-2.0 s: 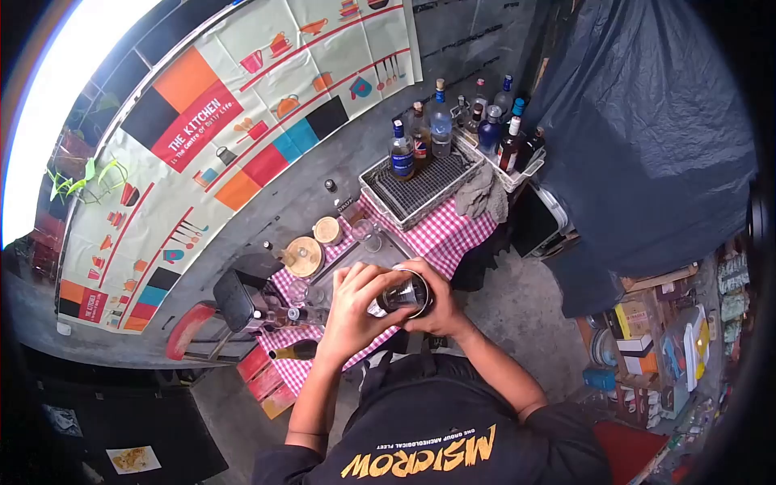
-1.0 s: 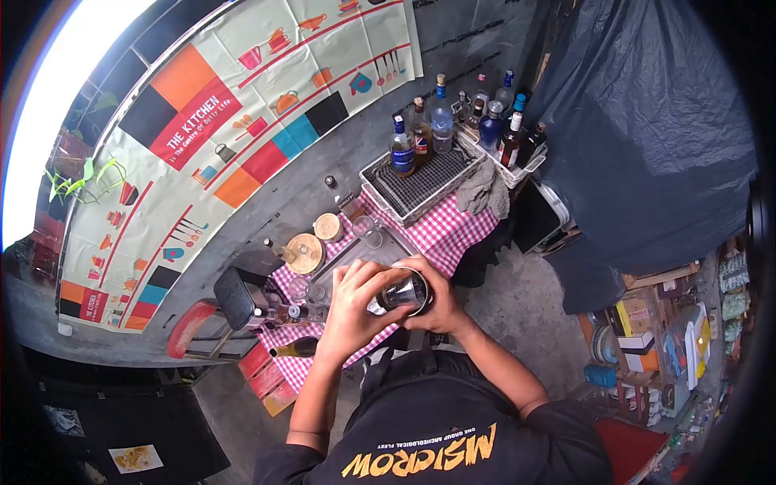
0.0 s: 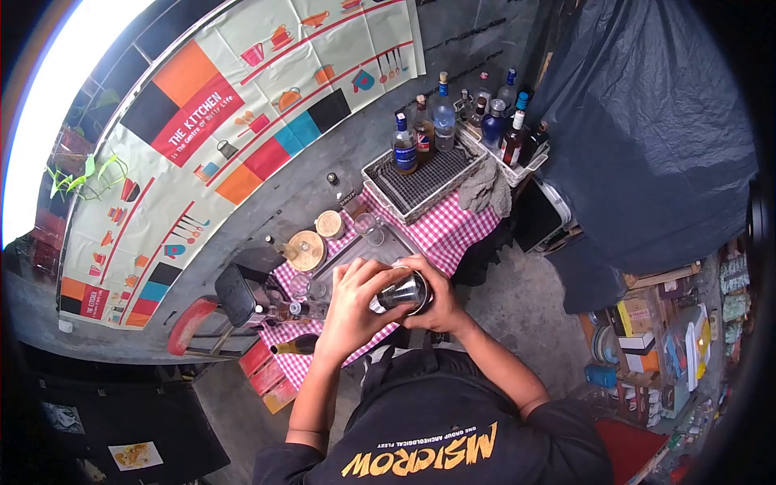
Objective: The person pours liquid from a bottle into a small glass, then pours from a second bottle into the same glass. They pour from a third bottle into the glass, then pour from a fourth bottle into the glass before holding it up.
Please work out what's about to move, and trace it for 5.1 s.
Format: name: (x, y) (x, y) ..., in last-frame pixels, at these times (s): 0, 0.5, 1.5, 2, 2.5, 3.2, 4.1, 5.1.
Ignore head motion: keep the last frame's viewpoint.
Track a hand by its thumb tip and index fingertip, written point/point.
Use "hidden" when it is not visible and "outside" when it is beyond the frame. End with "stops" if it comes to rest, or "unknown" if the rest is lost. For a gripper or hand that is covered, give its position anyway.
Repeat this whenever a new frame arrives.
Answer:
small clear glass: (395, 292) (395, 292) (396, 292) (392, 294) (358, 294) (290, 303) (262, 308) (253, 308)
metal shaker cup: (415, 291) (414, 291) (413, 291) (409, 294) (396, 286) (368, 301) (368, 309) (366, 308)
left hand: (407, 312)/(406, 272) (405, 312)/(406, 273) (403, 310)/(407, 274) (399, 314)/(400, 278) (367, 310)/(353, 277) (298, 318)/(284, 287) (265, 321)/(259, 295) (255, 321)/(250, 295)
right hand: (399, 321)/(399, 266) (399, 321)/(398, 265) (400, 320)/(397, 267) (397, 320)/(391, 270) (388, 314)/(390, 263) (363, 317)/(368, 287) (363, 321)/(372, 295) (314, 318)/(318, 297)

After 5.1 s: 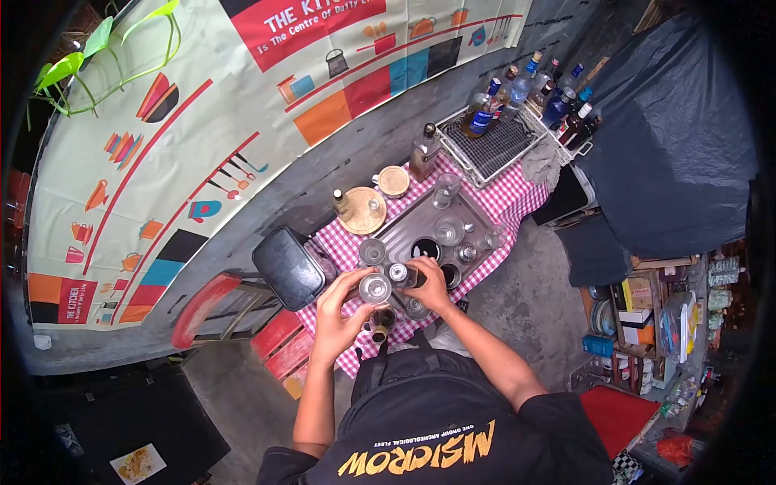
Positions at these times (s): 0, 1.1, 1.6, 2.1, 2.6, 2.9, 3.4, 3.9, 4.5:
small clear glass: (373, 289) (441, 285) (523, 251) (585, 235) (609, 234) (614, 234) stops
clear square bottle with dark neck label: (409, 276) (554, 251) (616, 237) (666, 236) (685, 236) (692, 237) (698, 242) (704, 247) (708, 245)
left hand: (376, 306)/(370, 271) (437, 301)/(443, 262) (526, 272)/(524, 234) (587, 254)/(587, 214) (608, 253)/(612, 216) (613, 252)/(618, 217) stops
right hand: (400, 290)/(406, 266) (551, 261)/(539, 236) (592, 274)/(600, 236) (638, 263)/(642, 223) (657, 261)/(658, 219) (662, 260)/(665, 221) (668, 263)/(672, 223) (671, 265)/(678, 226) (674, 262)/(681, 223)

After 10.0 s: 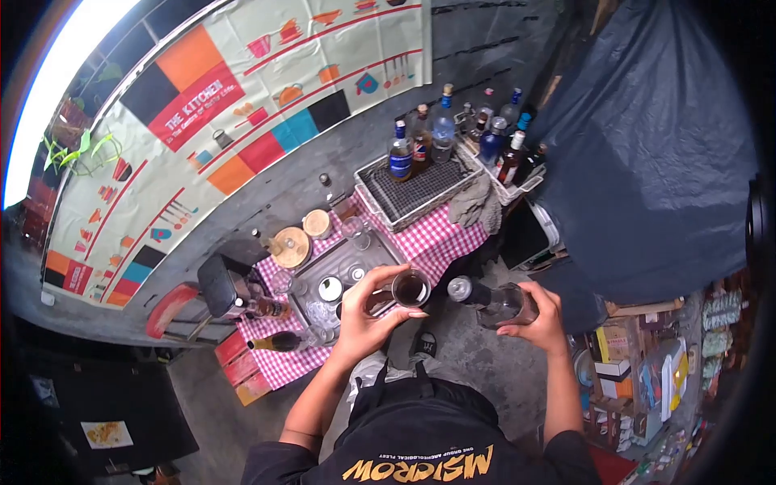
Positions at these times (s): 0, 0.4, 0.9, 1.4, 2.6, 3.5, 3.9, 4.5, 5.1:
small clear glass: (405, 290) (316, 289) (232, 291) (233, 287) (256, 287) (271, 295) (311, 297) (400, 310) (431, 315)
metal shaker cup: (339, 312) (339, 312) (339, 312) (339, 312) (339, 312) (350, 310) (360, 303) (420, 315) (442, 318)
clear square bottle with dark neck label: (497, 303) (434, 296) (320, 302) (307, 314) (322, 317) (303, 310) (296, 308) stops
left hand: (417, 311)/(403, 265) (329, 308)/(309, 269) (241, 306)/(226, 277) (240, 301)/(229, 275) (258, 302)/(255, 273) (275, 311)/(271, 281) (317, 316)/(308, 282) (405, 326)/(396, 293) (433, 331)/(425, 299)
right hand: (492, 337)/(517, 289) (408, 314)/(429, 280) (287, 312)/(300, 284) (283, 317)/(286, 293) (301, 321)/(309, 290) (343, 322)/(353, 298) (347, 321)/(360, 286) (400, 338)/(412, 292) (425, 346)/(436, 293)

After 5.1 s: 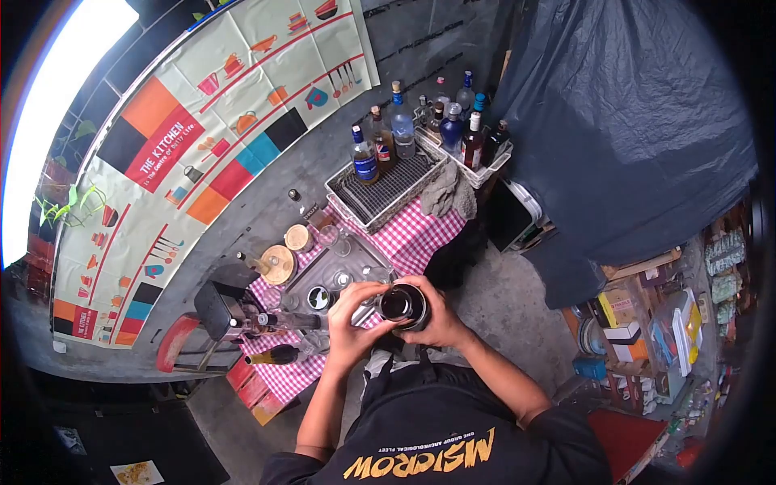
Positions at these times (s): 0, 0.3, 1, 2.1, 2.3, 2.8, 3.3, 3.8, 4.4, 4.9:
left hand: (400, 319)/(384, 289) (403, 321)/(389, 290) (407, 321)/(398, 287) stops

